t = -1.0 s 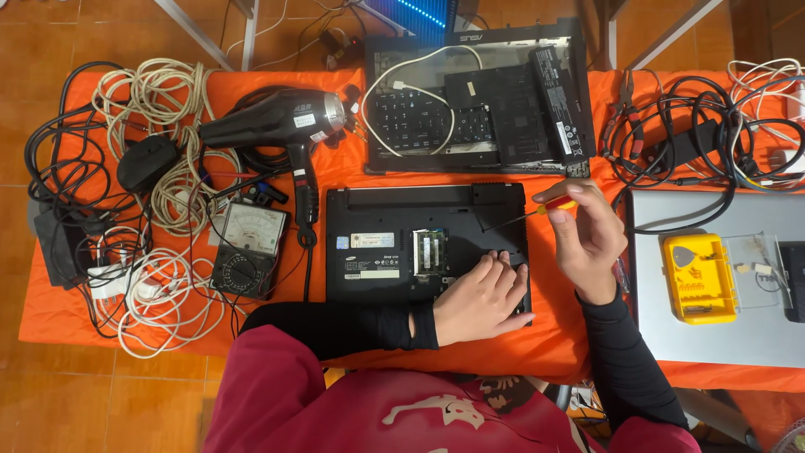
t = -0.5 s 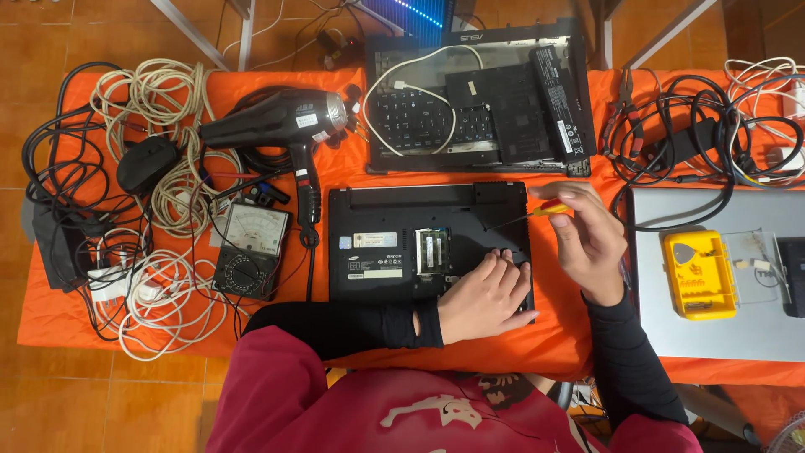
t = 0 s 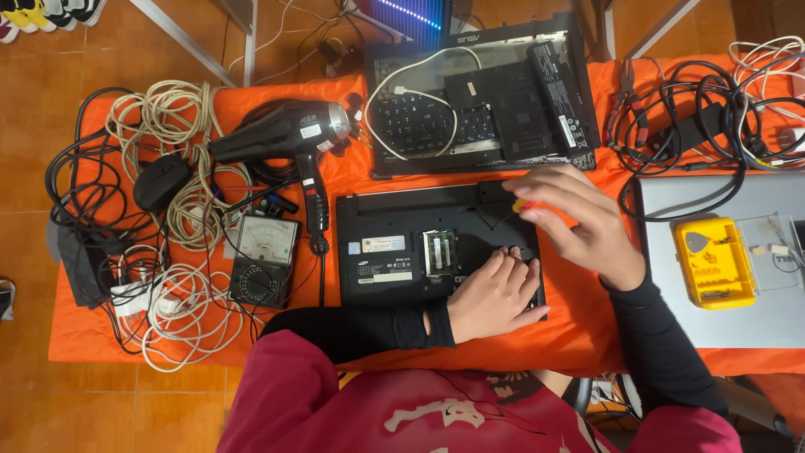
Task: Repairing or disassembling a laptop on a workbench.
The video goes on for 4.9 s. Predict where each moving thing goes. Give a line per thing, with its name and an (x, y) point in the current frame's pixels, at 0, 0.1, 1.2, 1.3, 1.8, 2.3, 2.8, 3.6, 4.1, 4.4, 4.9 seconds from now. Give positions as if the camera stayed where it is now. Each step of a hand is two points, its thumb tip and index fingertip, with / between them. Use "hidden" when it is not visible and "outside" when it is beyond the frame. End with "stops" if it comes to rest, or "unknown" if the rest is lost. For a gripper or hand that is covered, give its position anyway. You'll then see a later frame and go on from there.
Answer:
yellow and red screwdriver: (516, 209) (513, 208) (522, 201) (525, 198) (519, 201) (520, 188) (528, 168) (531, 184) stops
right hand: (522, 212)/(526, 190) (519, 213)/(517, 194) (520, 212)/(509, 193) (521, 209)/(510, 189) (519, 208)/(505, 189) (517, 186)/(510, 163) (517, 167)/(522, 139) (534, 177)/(520, 142) (533, 185)/(518, 152) stops

